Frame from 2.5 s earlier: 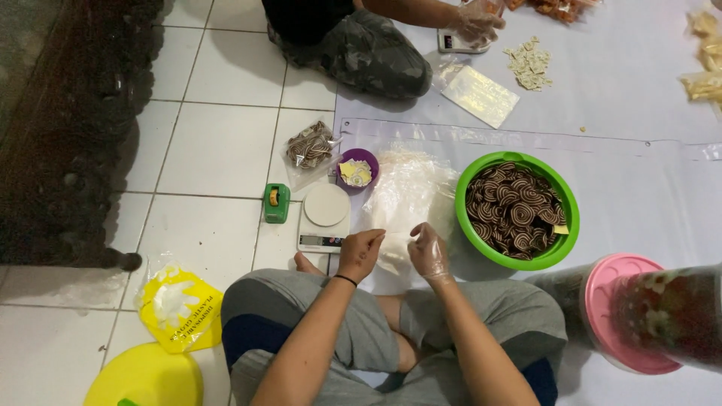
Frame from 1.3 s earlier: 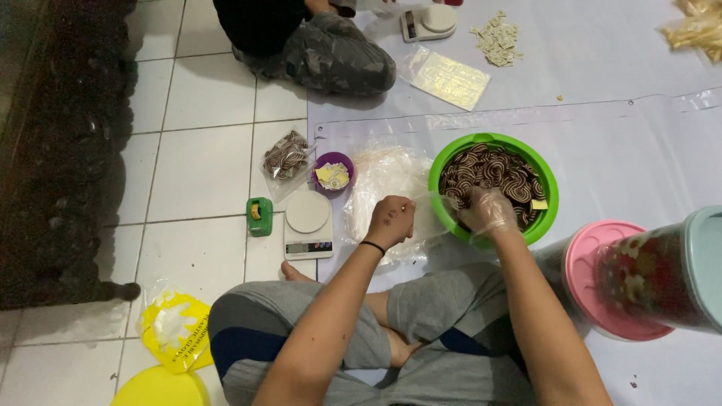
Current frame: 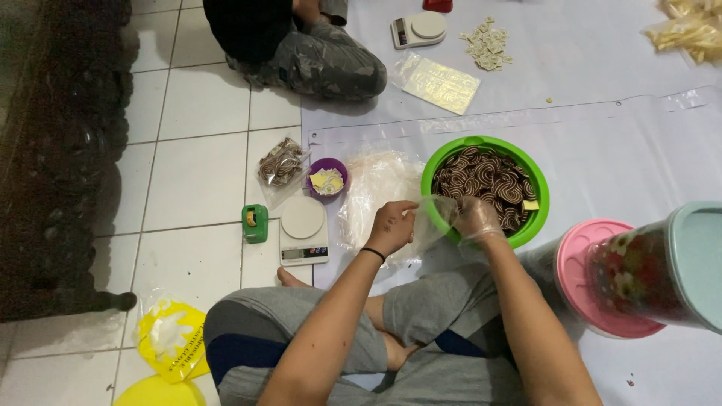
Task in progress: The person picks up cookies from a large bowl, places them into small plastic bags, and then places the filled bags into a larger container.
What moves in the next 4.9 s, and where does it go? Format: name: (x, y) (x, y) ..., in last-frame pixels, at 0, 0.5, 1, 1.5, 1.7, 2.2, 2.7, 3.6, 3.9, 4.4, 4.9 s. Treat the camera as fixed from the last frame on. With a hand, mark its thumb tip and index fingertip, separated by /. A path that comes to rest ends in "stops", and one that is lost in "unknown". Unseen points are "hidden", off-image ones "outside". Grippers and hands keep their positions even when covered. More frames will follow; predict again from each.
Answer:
clear plastic bag: (432, 219) (432, 222) (434, 223) (427, 231) (425, 234) (409, 228) (387, 229) (391, 233) (390, 233) (385, 228) (392, 228)
handful of swirl cookies: hidden (470, 205) (489, 194) (437, 213) (434, 222) (403, 225) (380, 226) (383, 229) (384, 234) (382, 244) (385, 247)
brown swirl cookie piece: hidden hidden hidden hidden hidden (412, 277) (405, 256) (392, 214) (384, 223) hidden hidden
left hand: (411, 213)/(416, 208) (410, 216)/(416, 211) (416, 217)/(421, 217) (413, 213)/(419, 217) (412, 213)/(417, 219) (395, 205)/(400, 208) (374, 208)/(379, 209) (377, 212)/(383, 214) (376, 212)/(386, 216) (354, 241)/(389, 207) (388, 229)/(398, 219)
right hand: (451, 220)/(451, 213) (460, 213)/(462, 201) (476, 195)/(485, 181) (435, 219)/(431, 202) (428, 221)/(426, 204) (434, 208)/(435, 202) (412, 280)/(417, 269) (398, 218)/(398, 213) (397, 222)/(405, 187) (403, 192)/(398, 187) (397, 210)/(412, 175)

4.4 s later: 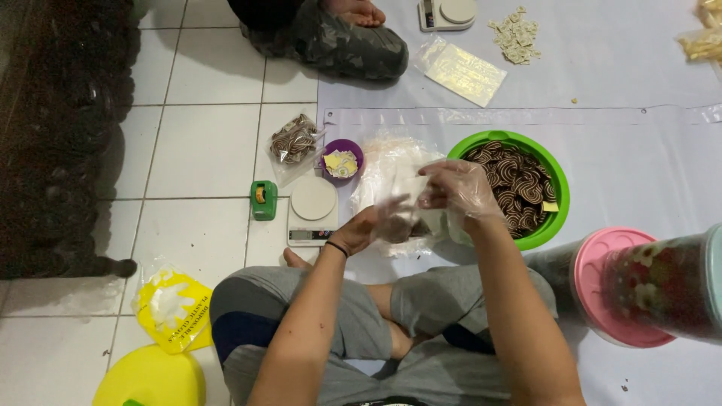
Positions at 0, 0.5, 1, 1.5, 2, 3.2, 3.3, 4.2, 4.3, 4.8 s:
handful of swirl cookies: hidden hidden hidden hidden (473, 203) (442, 211) (438, 214) hidden hidden hidden
left hand: (375, 224)/(410, 193) (408, 216)/(418, 206) (406, 214)/(403, 200) (390, 197)/(402, 196) (406, 209)/(416, 208) (408, 214)/(418, 205) (409, 214)/(420, 206) (408, 208)/(411, 213) (403, 204)/(407, 208) (378, 184)/(384, 206)
right hand: (429, 179)/(424, 173) (421, 197)/(437, 162) (406, 223)/(407, 200) (466, 213)/(477, 179) (466, 210)/(470, 202) (449, 209)/(445, 196) (445, 206)/(439, 200) (423, 202)/(429, 200) (428, 201)/(442, 171) (406, 222)/(407, 197)

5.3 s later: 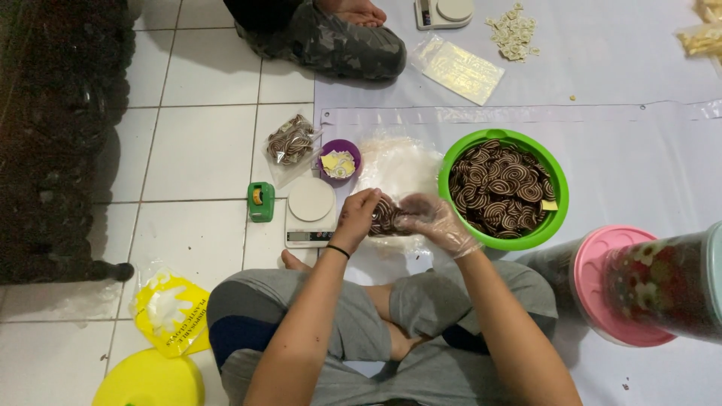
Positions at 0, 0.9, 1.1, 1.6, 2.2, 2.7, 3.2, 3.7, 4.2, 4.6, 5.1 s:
clear plastic bag: (389, 214) (390, 212) (390, 212) (375, 223) (323, 192) (304, 188) (306, 184) (307, 183) (385, 223) (423, 235) (425, 232)
left hand: (383, 190)/(391, 197) (376, 192)/(385, 195) (373, 189)/(387, 197) (356, 192)/(364, 208) (294, 175)/(301, 180) (277, 187)/(279, 189) (283, 184)/(283, 186) (294, 183)/(277, 179) (379, 220)/(375, 209) (419, 225)/(421, 221) (422, 211)/(433, 210)
right hand: (399, 222)/(399, 200) (404, 211)/(409, 210) (403, 207)/(416, 206) (386, 218)/(390, 214) (336, 183)/(340, 184) (312, 179)/(319, 170) (324, 172)/(333, 165) (315, 177)/(317, 172) (396, 195)/(401, 195) (492, 204)/(502, 180) (512, 183)/(510, 173)

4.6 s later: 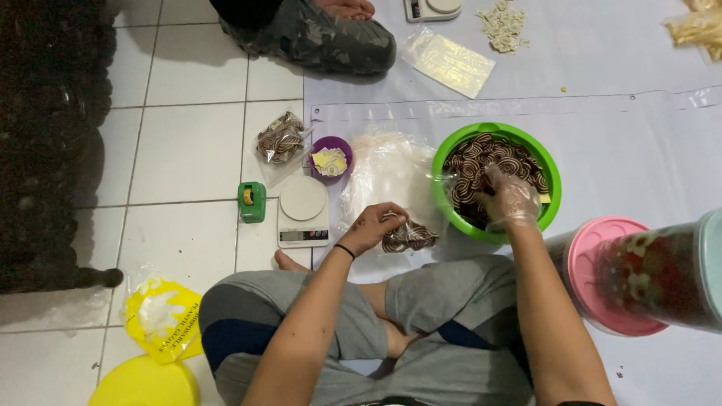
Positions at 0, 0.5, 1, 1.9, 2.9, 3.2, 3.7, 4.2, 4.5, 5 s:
clear plastic bag: (410, 228) (411, 225) (408, 227) (394, 222) (343, 196) (313, 190) (296, 195) stops
brown swirl cookie: hidden (495, 174) (438, 222) (409, 210) hidden hidden hidden hidden hidden hidden
left hand: (405, 218)/(407, 214) (407, 204)/(418, 202) (410, 208)/(419, 204) (374, 200)/(386, 188) (315, 185)/(322, 188) (267, 193)/(268, 193) (270, 189)/(272, 192) (278, 189)/(277, 191) (279, 189)/(279, 192) (301, 189)/(266, 181)
right hand: (478, 196)/(487, 171) (495, 173)/(493, 164) (446, 210)/(438, 205) (425, 200)/(427, 203) (365, 184)/(369, 184) (329, 183)/(333, 182) (303, 181)/(322, 174) (315, 178)/(330, 175) (313, 178)/(327, 174) (316, 188)/(320, 188)

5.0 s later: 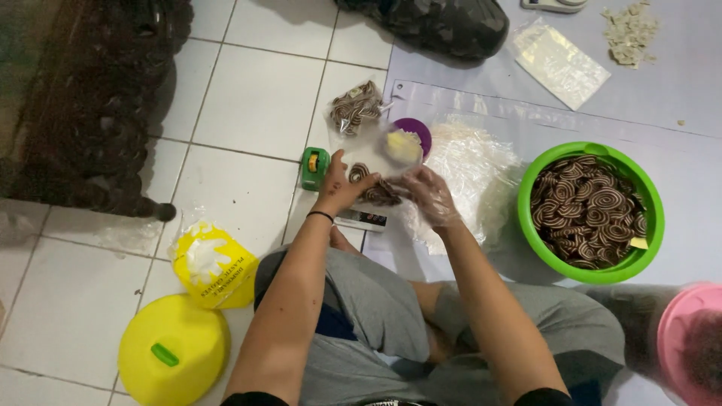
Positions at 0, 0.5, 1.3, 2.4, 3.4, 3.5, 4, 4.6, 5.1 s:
clear plastic bag: (376, 178) (452, 225) (492, 237) (491, 240) (375, 172) (370, 168) (366, 163) (369, 165) (375, 168)
left hand: (380, 173)/(340, 153) (441, 203)/(452, 204) (484, 203)/(495, 215) (483, 206)/(498, 222) (329, 163)/(327, 167) (335, 156)/(326, 158) (345, 156)/(335, 155) (351, 157)/(343, 156) (372, 160)/(339, 151)
right hand: (399, 176)/(401, 177) (537, 200)/(539, 203) (561, 218)/(566, 217) (538, 239)/(563, 185) (397, 168)/(395, 166) (389, 163)/(390, 161) (393, 164)/(405, 157) (390, 157)/(400, 155) (411, 162)/(403, 159)

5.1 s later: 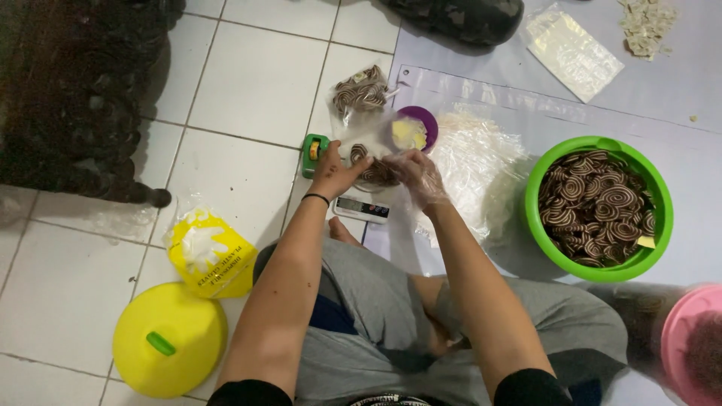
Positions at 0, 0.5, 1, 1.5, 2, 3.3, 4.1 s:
clear plastic bag: (375, 164) (458, 202) (475, 208) (490, 221) (495, 227) (374, 158) (377, 156)
brown swirl cookie: hidden hidden hidden (620, 192) (533, 218) (382, 158) hidden
left hand: (371, 155)/(337, 144) (436, 179)/(443, 176) (457, 179)/(464, 180) (487, 192)/(493, 193) (493, 200)/(502, 198) (351, 156)/(345, 151) (353, 148)/(347, 144)
right hand: (413, 157)/(405, 154) (518, 182)/(510, 186) (584, 198)/(581, 189) (609, 192)/(616, 179) (548, 210)/(549, 206) (399, 145)/(400, 145) (406, 144)/(419, 141)

